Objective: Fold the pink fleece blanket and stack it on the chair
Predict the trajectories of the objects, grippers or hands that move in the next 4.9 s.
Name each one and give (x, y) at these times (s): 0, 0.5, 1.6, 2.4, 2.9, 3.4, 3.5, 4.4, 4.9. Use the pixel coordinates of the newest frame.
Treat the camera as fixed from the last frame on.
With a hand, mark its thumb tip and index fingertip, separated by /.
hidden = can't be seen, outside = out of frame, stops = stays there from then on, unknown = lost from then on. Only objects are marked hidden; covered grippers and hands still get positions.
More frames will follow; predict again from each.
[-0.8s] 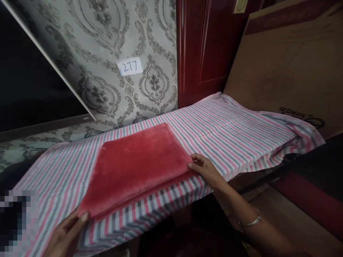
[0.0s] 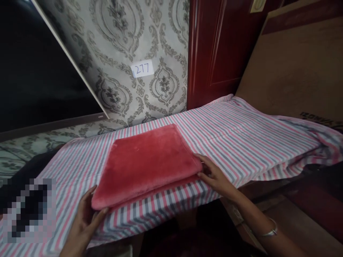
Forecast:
pink fleece blanket: (147, 165) (150, 158) (155, 162) (151, 163) (150, 160) (147, 164) stops
left hand: (110, 205)/(100, 187) (100, 141)/(97, 129) (134, 153)/(135, 146) (111, 201)/(112, 194) (117, 200)/(118, 186) (103, 196)/(104, 191) (102, 195)/(101, 193) (111, 184)/(110, 180) unknown
right hand: (197, 171)/(193, 155) (177, 119)/(174, 112) (199, 158)/(196, 160) (195, 167)/(200, 169) (194, 169)/(196, 169) (197, 168)/(200, 171) (196, 169)/(198, 170) (196, 165)/(197, 165) (183, 151)/(189, 152)

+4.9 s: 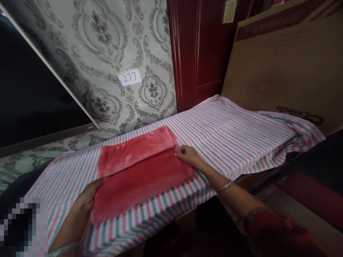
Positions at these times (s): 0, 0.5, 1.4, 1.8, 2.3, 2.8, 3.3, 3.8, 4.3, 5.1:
right hand: (176, 154)/(181, 154) (182, 156)/(182, 151) (189, 166)/(189, 154) (189, 167)/(186, 157) (191, 164)/(188, 159) (192, 163)/(188, 159) (195, 161)/(190, 157) (184, 160)/(182, 149) (158, 155)/(156, 140) (153, 144)/(154, 138)

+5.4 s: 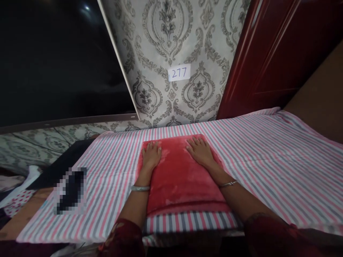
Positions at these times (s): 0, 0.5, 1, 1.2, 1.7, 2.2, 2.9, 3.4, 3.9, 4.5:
left hand: (159, 148)/(157, 142) (163, 149)/(160, 143) (177, 181)/(172, 164) (176, 180)/(172, 163) (187, 193)/(183, 173) (192, 204)/(190, 183) (176, 205)/(181, 188) (165, 182)/(161, 166) (165, 183)/(161, 166) (159, 161)/(163, 157)
right hand: (187, 147)/(188, 140) (185, 148)/(186, 140) (181, 165)/(180, 152) (181, 165)/(180, 151) (188, 174)/(184, 161) (194, 179)/(188, 166) (202, 185)/(196, 174) (180, 175)/(178, 159) (181, 175)/(179, 160) (167, 172)/(164, 165)

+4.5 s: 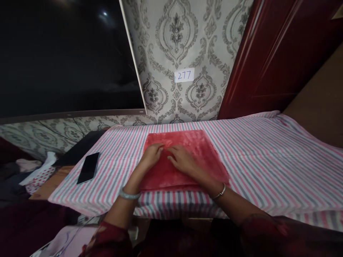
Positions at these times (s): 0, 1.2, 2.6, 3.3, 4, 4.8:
left hand: (162, 148)/(165, 146) (163, 146)/(164, 147) (166, 147)/(163, 140) (145, 172)/(142, 167) (150, 180)/(143, 167) (139, 178)/(142, 165)
right hand: (168, 157)/(166, 152) (167, 163)/(164, 159) (194, 148)/(195, 140) (209, 173)/(203, 159) (221, 181)/(208, 164) (221, 176)/(213, 166)

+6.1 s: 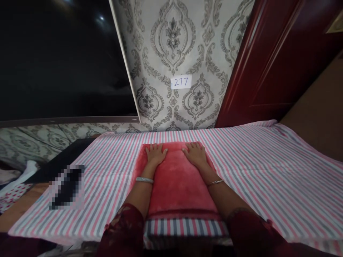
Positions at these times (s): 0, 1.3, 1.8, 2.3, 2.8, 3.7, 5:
left hand: (166, 149)/(161, 144) (163, 155)/(158, 148) (169, 163)/(165, 153) (174, 182)/(171, 167) (138, 182)/(132, 170) (126, 201)/(131, 178) (115, 125)/(121, 127)
right hand: (184, 149)/(186, 145) (170, 158)/(171, 149) (192, 170)/(192, 159) (188, 182)/(187, 168) (213, 180)/(214, 167) (227, 196)/(223, 173) unknown

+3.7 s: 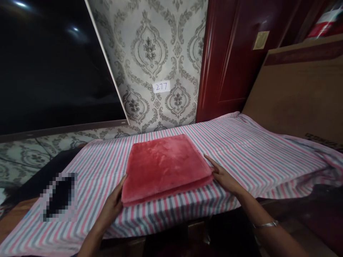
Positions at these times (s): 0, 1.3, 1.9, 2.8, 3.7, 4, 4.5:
pink fleece blanket: (164, 167) (165, 148) (165, 171) (168, 167) stops
left hand: (124, 195)/(127, 174) (110, 123)/(114, 127) (150, 140)/(147, 135) (156, 148)/(152, 144) (159, 164)/(154, 154) (158, 164)/(154, 154) (159, 190)/(156, 173)

